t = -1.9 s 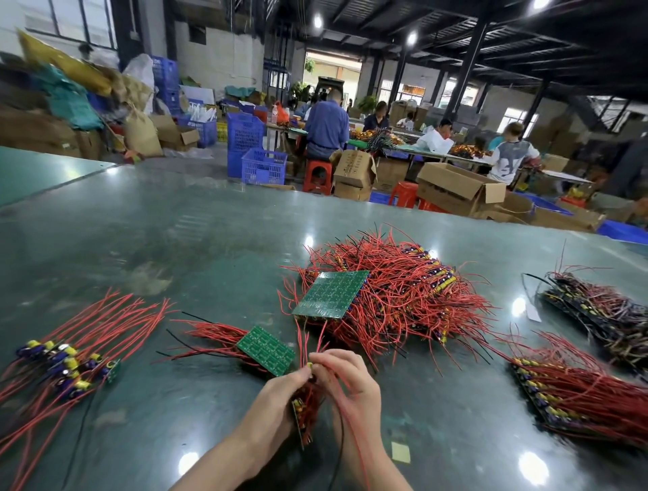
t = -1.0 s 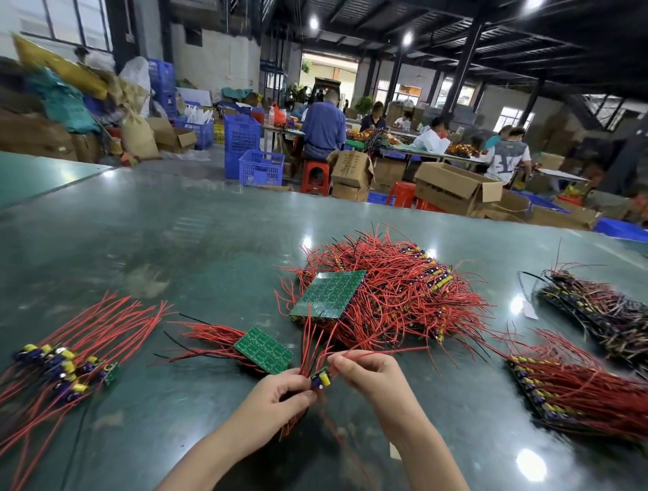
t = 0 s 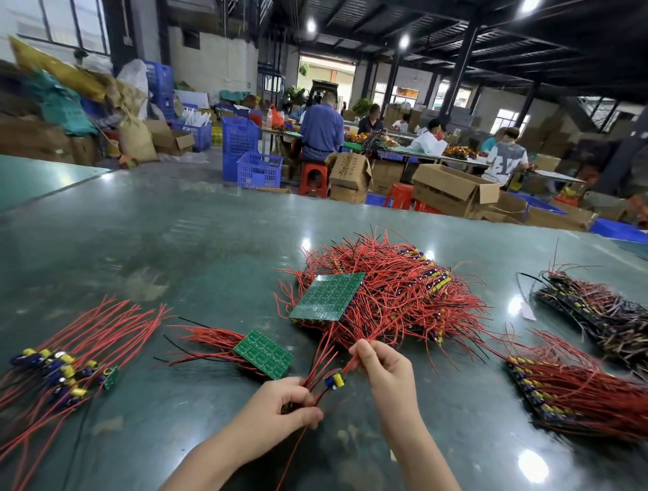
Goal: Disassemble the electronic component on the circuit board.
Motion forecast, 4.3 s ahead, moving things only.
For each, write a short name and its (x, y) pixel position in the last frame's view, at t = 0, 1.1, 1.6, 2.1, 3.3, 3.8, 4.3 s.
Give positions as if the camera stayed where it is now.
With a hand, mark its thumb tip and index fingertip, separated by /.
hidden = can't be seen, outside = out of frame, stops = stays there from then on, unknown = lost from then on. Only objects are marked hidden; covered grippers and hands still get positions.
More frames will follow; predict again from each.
small wired circuit module with yellow transformer: (335, 382) (229, 347) (154, 365) (90, 381) stops
green circuit board strip with red wires: (297, 403) (287, 409) hidden hidden (301, 369) (314, 370) (311, 361)
left hand: (325, 414)/(319, 430) (286, 356)/(317, 378) unknown
right hand: (357, 341)/(345, 358) (253, 299)/(244, 319) unknown

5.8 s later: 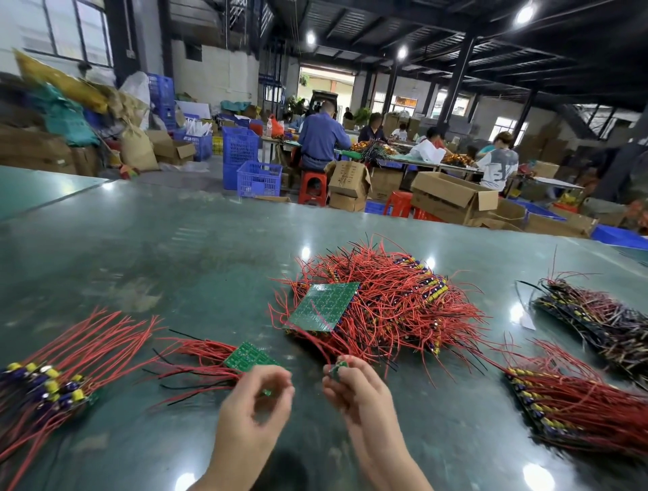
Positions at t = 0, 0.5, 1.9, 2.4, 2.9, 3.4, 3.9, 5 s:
small green circuit module with red and black wires: (338, 370) (309, 394) (299, 387) (297, 385) (302, 385) (289, 380) (289, 376) (291, 401)
left hand: (292, 389)/(288, 372) (302, 414)/(299, 398) (299, 401)/(288, 395) (300, 392)/(279, 397) (297, 386)/(285, 396) (271, 375)/(278, 375) (267, 367)/(273, 368) (283, 402)/(291, 383)
right hand: (334, 374)/(335, 364) (304, 402)/(294, 390) (305, 384)/(317, 383) (314, 375)/(336, 384) (331, 367)/(338, 358) (322, 371)/(330, 360) (320, 372)/(330, 358) (319, 363)/(293, 370)

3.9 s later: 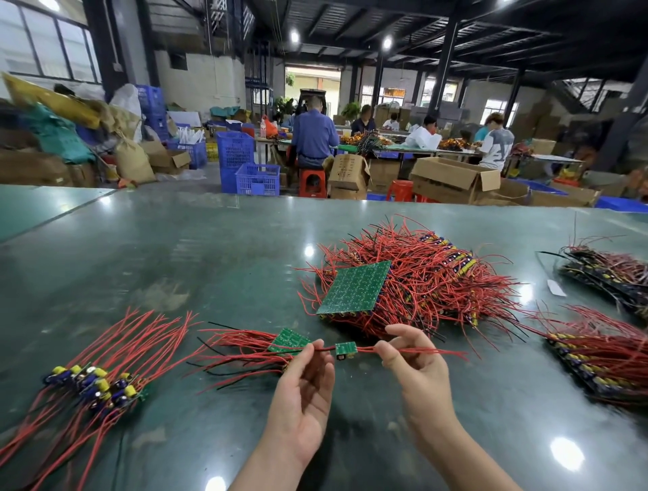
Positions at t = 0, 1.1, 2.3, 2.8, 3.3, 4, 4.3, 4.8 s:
green circuit board strip with red wires: hidden hidden (325, 356) (342, 367) (338, 366) (334, 374) stops
small green circuit module with red and black wires: (346, 350) (351, 370) (145, 380) stops
small wired circuit module with yellow transformer: hidden hidden hidden hidden hidden (378, 347) (355, 373) (348, 374)
left hand: (316, 347)/(325, 346) (344, 377)/(347, 359) (322, 369)/(323, 359) (338, 376)/(342, 363) (337, 379)/(341, 367) (317, 353)/(295, 348) (361, 384)/(361, 368) (346, 386)/(350, 372)
right hand: (374, 346)/(382, 331) (370, 338)/(345, 347) (340, 368)/(336, 342) (343, 376)/(331, 366) (343, 375)/(332, 370) (372, 363)/(378, 344) (354, 387)/(356, 385) (349, 367)/(340, 356)

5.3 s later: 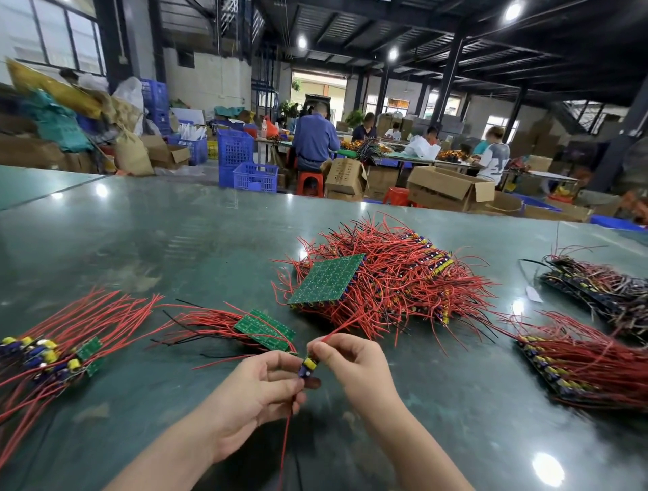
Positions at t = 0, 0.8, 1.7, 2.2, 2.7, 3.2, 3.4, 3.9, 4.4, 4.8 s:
small wired circuit module with yellow transformer: (307, 368) (299, 384) (309, 387) (277, 358) (283, 362) (283, 355) (278, 357) (279, 351) (281, 359) (280, 352)
left hand: (308, 391)/(310, 372) (308, 368)/(307, 383) (321, 362)/(319, 401) (278, 329)/(303, 346) (289, 338)/(309, 353) (282, 335)/(300, 344) (277, 333)/(294, 344) (275, 331)/(292, 338) (285, 343)/(291, 347) (293, 351)/(292, 347)
right hand: (311, 344)/(306, 349) (313, 341)/(302, 346) (345, 320)/(331, 327) (271, 382)/(273, 386) (284, 379)/(275, 395) (290, 359)/(287, 384) (287, 361)/(272, 376) (293, 354)/(282, 373) (294, 359)/(289, 378) (305, 351)/(297, 360)

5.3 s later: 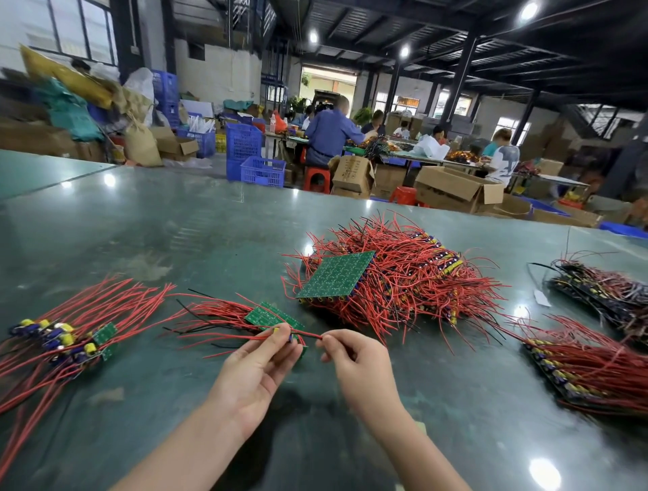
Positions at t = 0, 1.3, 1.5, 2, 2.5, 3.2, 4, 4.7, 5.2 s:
green circuit board strip with red wires: (299, 352) (299, 352) (299, 352) (328, 361) (335, 343) (323, 361) (319, 375) (317, 379) (305, 384)
small wired circuit module with yellow transformer: (282, 332) (276, 332) (218, 325) (156, 340) (91, 356) stops
left hand: (289, 332)/(288, 330) (273, 314)/(285, 308) (234, 300)/(249, 299) (94, 369)/(95, 330) (275, 320)/(279, 320) (319, 364)/(319, 361) (323, 355)/(341, 371) (323, 360)/(335, 367) (316, 365)/(320, 375)
right hand: (323, 337)/(314, 349) (298, 350)/(283, 376) (298, 358)/(292, 334) (316, 357)/(321, 363) (336, 340)/(333, 320) (319, 344)/(314, 333) (321, 340)/(323, 356) (319, 340)/(325, 357) (336, 322)/(334, 347)

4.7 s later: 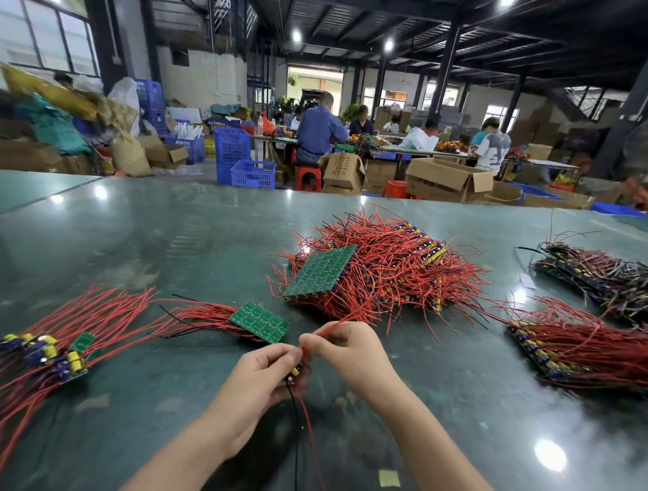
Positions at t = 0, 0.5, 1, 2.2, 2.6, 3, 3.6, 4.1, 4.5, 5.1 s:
green circuit board strip with red wires: (294, 373) (283, 377) (300, 390) (323, 421) (281, 352) (282, 358) (279, 357) (275, 352) (271, 348) (257, 338)
left hand: (302, 354)/(314, 360) (296, 360)/(300, 369) (308, 374)/(317, 375) (331, 398)/(325, 397) (273, 332)/(273, 335) (277, 335)/(279, 338) (286, 345)/(268, 325) (274, 336)/(253, 326) (275, 335)/(248, 324) (256, 326)/(229, 321)
right hand: (297, 335)/(303, 350) (314, 316)/(312, 340) (334, 307)/(326, 320) (354, 301)/(349, 308) (299, 336)/(287, 356) (278, 367)/(278, 383) (282, 358)/(279, 374) (288, 348)/(284, 365) (289, 344)/(285, 361) (304, 345)/(302, 363)

